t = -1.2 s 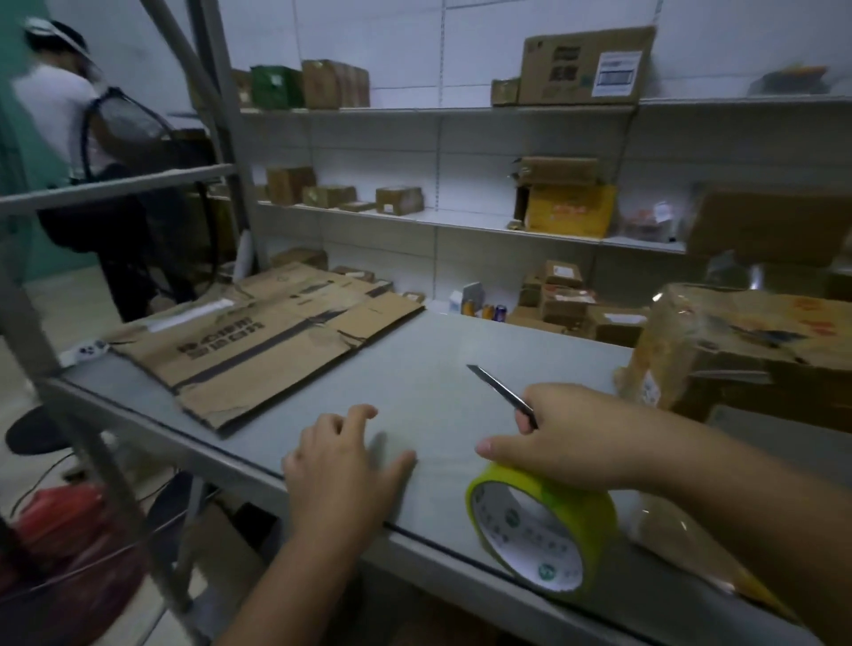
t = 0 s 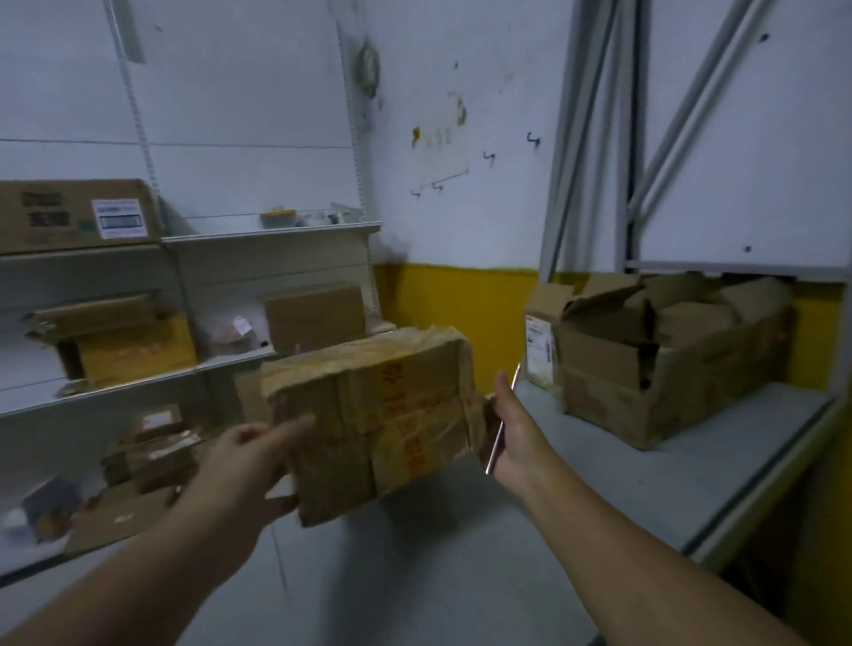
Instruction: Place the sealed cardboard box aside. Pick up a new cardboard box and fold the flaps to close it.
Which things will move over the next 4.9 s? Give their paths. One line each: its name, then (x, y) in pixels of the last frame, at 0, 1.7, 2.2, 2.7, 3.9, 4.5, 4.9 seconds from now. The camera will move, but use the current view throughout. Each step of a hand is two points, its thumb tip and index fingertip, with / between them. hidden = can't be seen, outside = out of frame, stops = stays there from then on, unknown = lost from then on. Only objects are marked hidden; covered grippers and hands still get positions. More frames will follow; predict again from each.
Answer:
worn cardboard box with yellow-orange tape: (373, 420) (509, 363) (437, 390) stops
cardboard box with black stripe: hidden hidden hidden hidden (53, 399) (191, 459) (51, 510)
slim metal utility knife: (503, 424) (556, 391) (375, 482) outside (347, 205) (368, 271) (320, 283)
left hand: (315, 415)/(313, 420) (489, 416)/(464, 381) (128, 482)/(140, 490) unknown
right hand: (494, 367)/(450, 391) (547, 404)/(547, 421) unknown

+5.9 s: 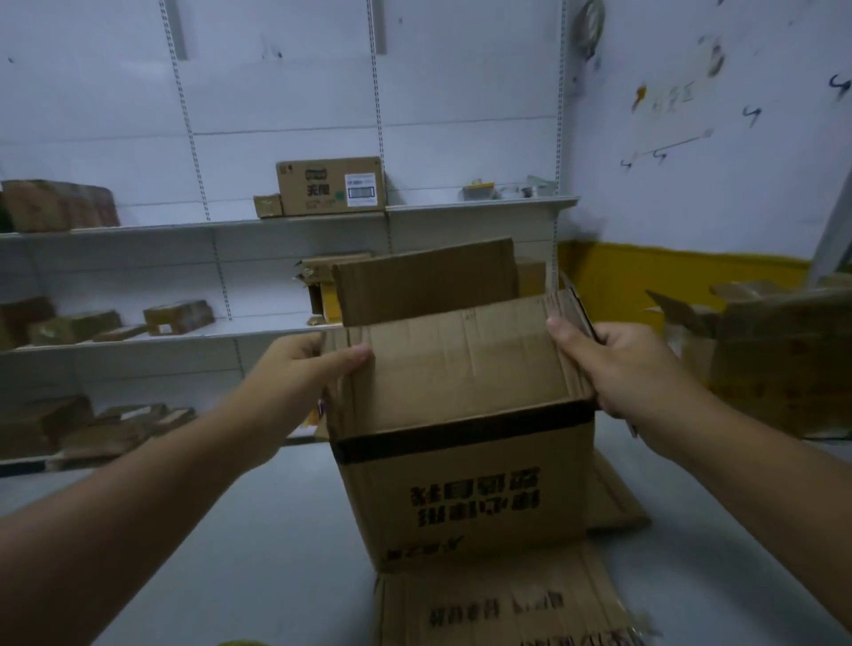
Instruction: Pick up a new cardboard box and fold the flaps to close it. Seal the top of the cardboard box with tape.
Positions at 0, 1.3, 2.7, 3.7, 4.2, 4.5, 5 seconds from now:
cardboard box with black stripe: (466, 433) (477, 458) (499, 445) stops
yellow-green tape roll: (242, 643) (242, 643) (76, 497) (303, 276) (297, 280) (385, 251) (544, 302)
slim metal utility knife: (586, 320) (602, 348) hidden hidden hidden hidden hidden
left hand: (372, 353)/(376, 363) (412, 365)/(419, 358) outside (278, 358)/(385, 362) (293, 382)/(321, 363) (380, 317)/(392, 313) (333, 349)/(344, 354)
right hand: (552, 313)/(557, 365) (582, 335)/(577, 312) (27, 400)/(58, 474) (259, 171)/(336, 221) (250, 176)/(330, 222) (353, 187)/(410, 218) (469, 291)/(514, 289)

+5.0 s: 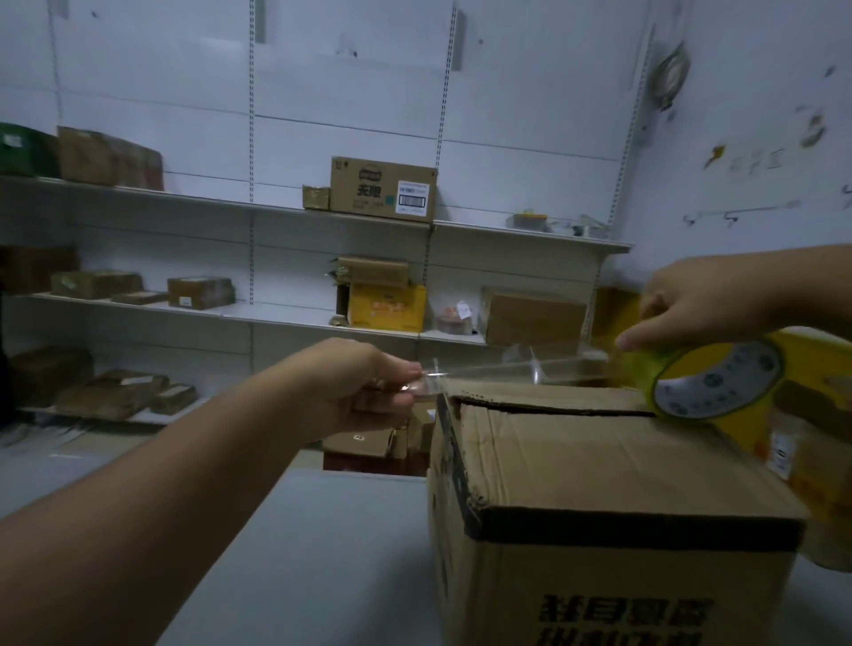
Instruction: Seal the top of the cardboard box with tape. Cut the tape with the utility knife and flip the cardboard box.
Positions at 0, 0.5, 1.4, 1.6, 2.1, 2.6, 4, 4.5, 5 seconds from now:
cardboard box with black stripe: (612, 526) (612, 526) (594, 538) (593, 539) (586, 543) (602, 557) (488, 520) (494, 567) (540, 576)
yellow-green tape roll: (706, 376) (687, 396) (680, 387) (685, 392) (788, 488) (841, 550) outside outside outside
slim metal utility knife: hidden hidden hidden hidden hidden outside (625, 404) (576, 420) (666, 368)
left hand: (419, 381)/(429, 388) (454, 456)/(459, 463) (513, 381)/(492, 371) (502, 381)/(482, 378) (499, 409)/(483, 391) (519, 412)/(502, 436) outside/(683, 621) unknown
right hand: (600, 342)/(669, 352) (575, 364)/(588, 364) (671, 329)/(659, 331) (678, 322)/(728, 374) (682, 414)/(752, 446) outside (643, 411)/(640, 431) (622, 436)/(600, 440) (687, 384)/(664, 414)

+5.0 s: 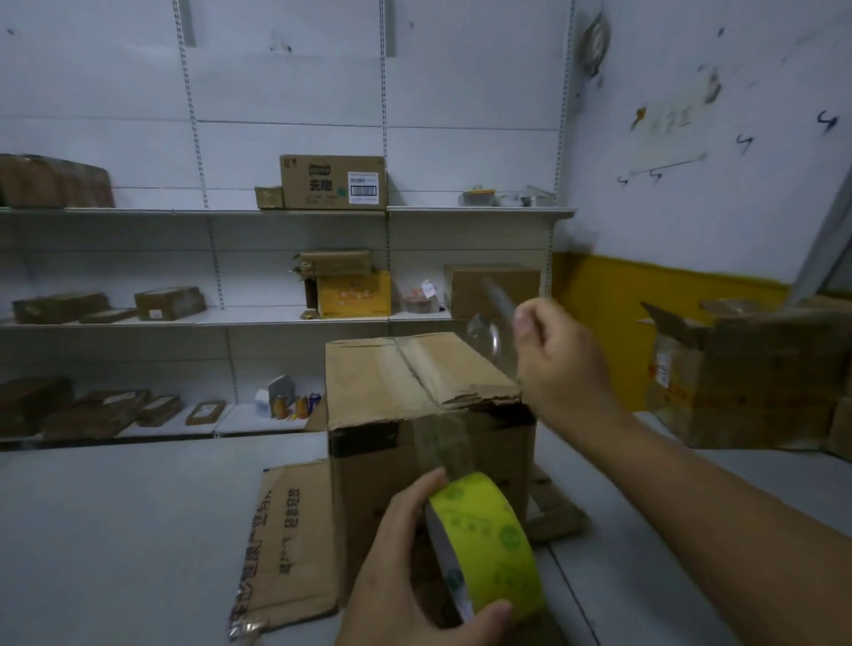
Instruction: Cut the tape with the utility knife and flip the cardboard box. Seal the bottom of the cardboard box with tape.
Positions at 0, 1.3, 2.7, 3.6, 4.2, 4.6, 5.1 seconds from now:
cardboard box with black stripe: (419, 453) (419, 453) (419, 453) (419, 453) (420, 457) (427, 466) (423, 473)
yellow-green tape roll: (485, 549) (574, 638) outside (577, 409) (558, 402) stops
slim metal utility knife: (503, 302) (628, 566) stops
left hand: (538, 594)/(457, 446) outside/(546, 529) (537, 550)/(519, 577) (311, 395)/(325, 411) (308, 460)/(314, 469) (370, 366)/(381, 339) (349, 384)/(337, 352)
right hand: (512, 311)/(501, 334) (551, 501)/(530, 521) outside/(552, 601) (507, 383)/(553, 390) (388, 419)/(377, 363) (380, 417)/(367, 370) (420, 355)/(399, 354)

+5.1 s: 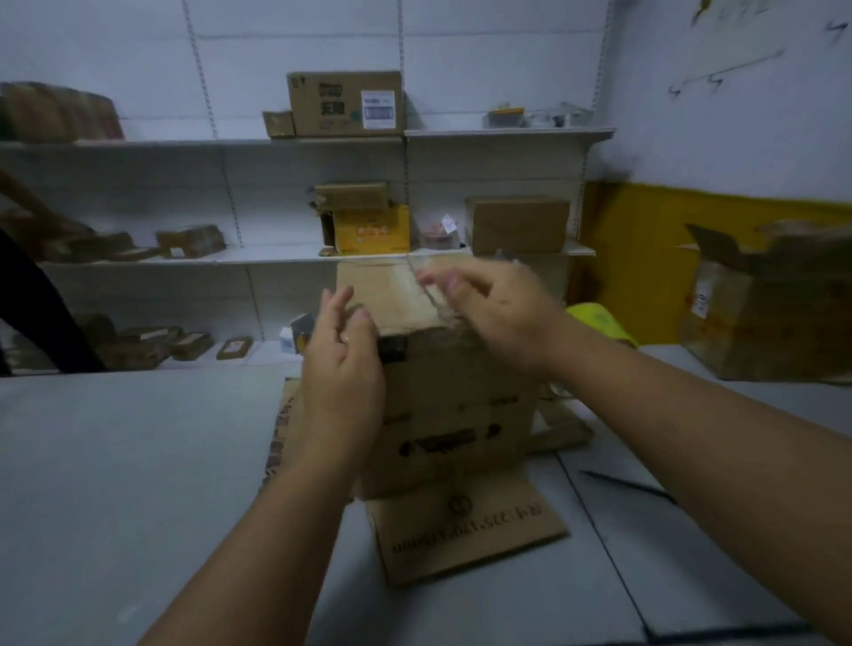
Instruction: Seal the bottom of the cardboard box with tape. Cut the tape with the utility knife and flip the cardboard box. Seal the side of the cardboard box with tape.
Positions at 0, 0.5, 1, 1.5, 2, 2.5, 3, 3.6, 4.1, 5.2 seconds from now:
cardboard box with black stripe: (439, 393) (442, 393) (443, 362) (394, 338) (402, 364) (402, 364) (414, 344) (468, 353) (409, 379) (379, 435)
yellow-green tape roll: (599, 324) (599, 324) (599, 324) (469, 437) (462, 482) (461, 506) (466, 509) (469, 513) (473, 548) (553, 612)
slim metal utility knife: (631, 486) (623, 479) (447, 232) (403, 259) (426, 229) (508, 386) (398, 284) (542, 242) (520, 251) (657, 460)
left hand: (360, 303)/(348, 272) (343, 312)/(332, 304) (346, 244)/(367, 247) (516, 506)/(417, 385) (481, 533)/(415, 415) (464, 541)/(414, 433) (468, 566)/(436, 440) (488, 569)/(433, 425) (474, 628)/(464, 460) outside/(486, 438)
right hand: (436, 270)/(414, 273) (642, 488)/(639, 499) (460, 242)/(458, 268) (415, 262)/(422, 270) (424, 248)/(417, 263) (508, 398)/(495, 388) (374, 329)/(394, 313) (502, 274)/(549, 281) (477, 292)/(515, 298) (520, 511)/(514, 521)

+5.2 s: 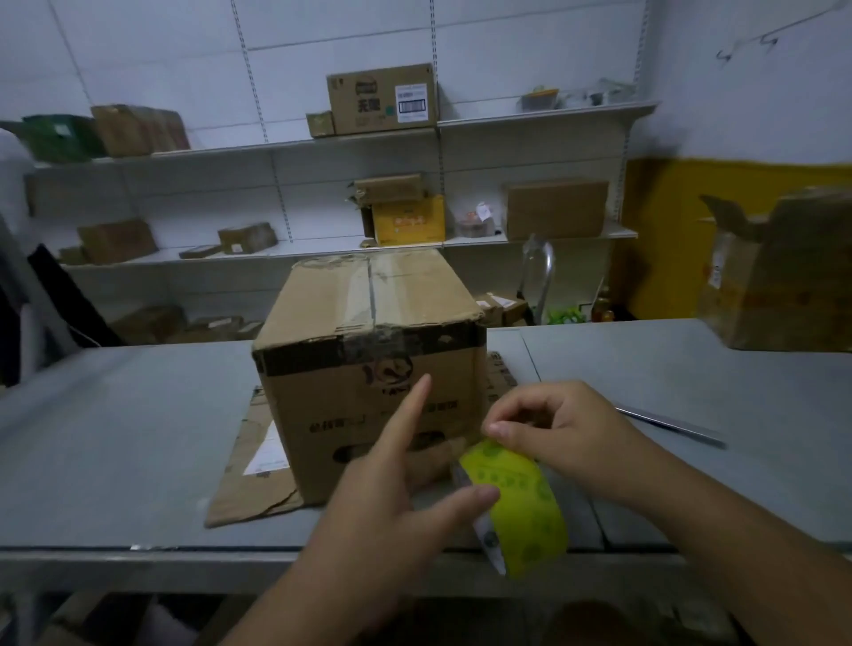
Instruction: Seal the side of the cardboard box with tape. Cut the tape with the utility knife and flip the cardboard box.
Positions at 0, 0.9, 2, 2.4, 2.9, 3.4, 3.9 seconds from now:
cardboard box with black stripe: (375, 373) (375, 373) (375, 373) (362, 383) (376, 391) (379, 381) (424, 339)
yellow-green tape roll: (510, 506) (490, 516) (536, 338) (536, 323) stops
slim metal utility knife: (670, 426) (670, 426) (670, 426) (655, 421) (638, 415) (621, 409) (560, 179)
left hand: (508, 512)/(448, 361) (448, 449)/(445, 465) (248, 338)/(269, 350) (194, 351)/(238, 377) (299, 306)/(316, 286) (274, 309)/(285, 278) (305, 269)/(332, 257)
right hand: (484, 427)/(476, 431) (473, 447)/(500, 454) (438, 293)/(450, 291) (310, 349)/(304, 296) (293, 324)/(300, 304) (640, 414)/(650, 418) (557, 188)/(534, 228)

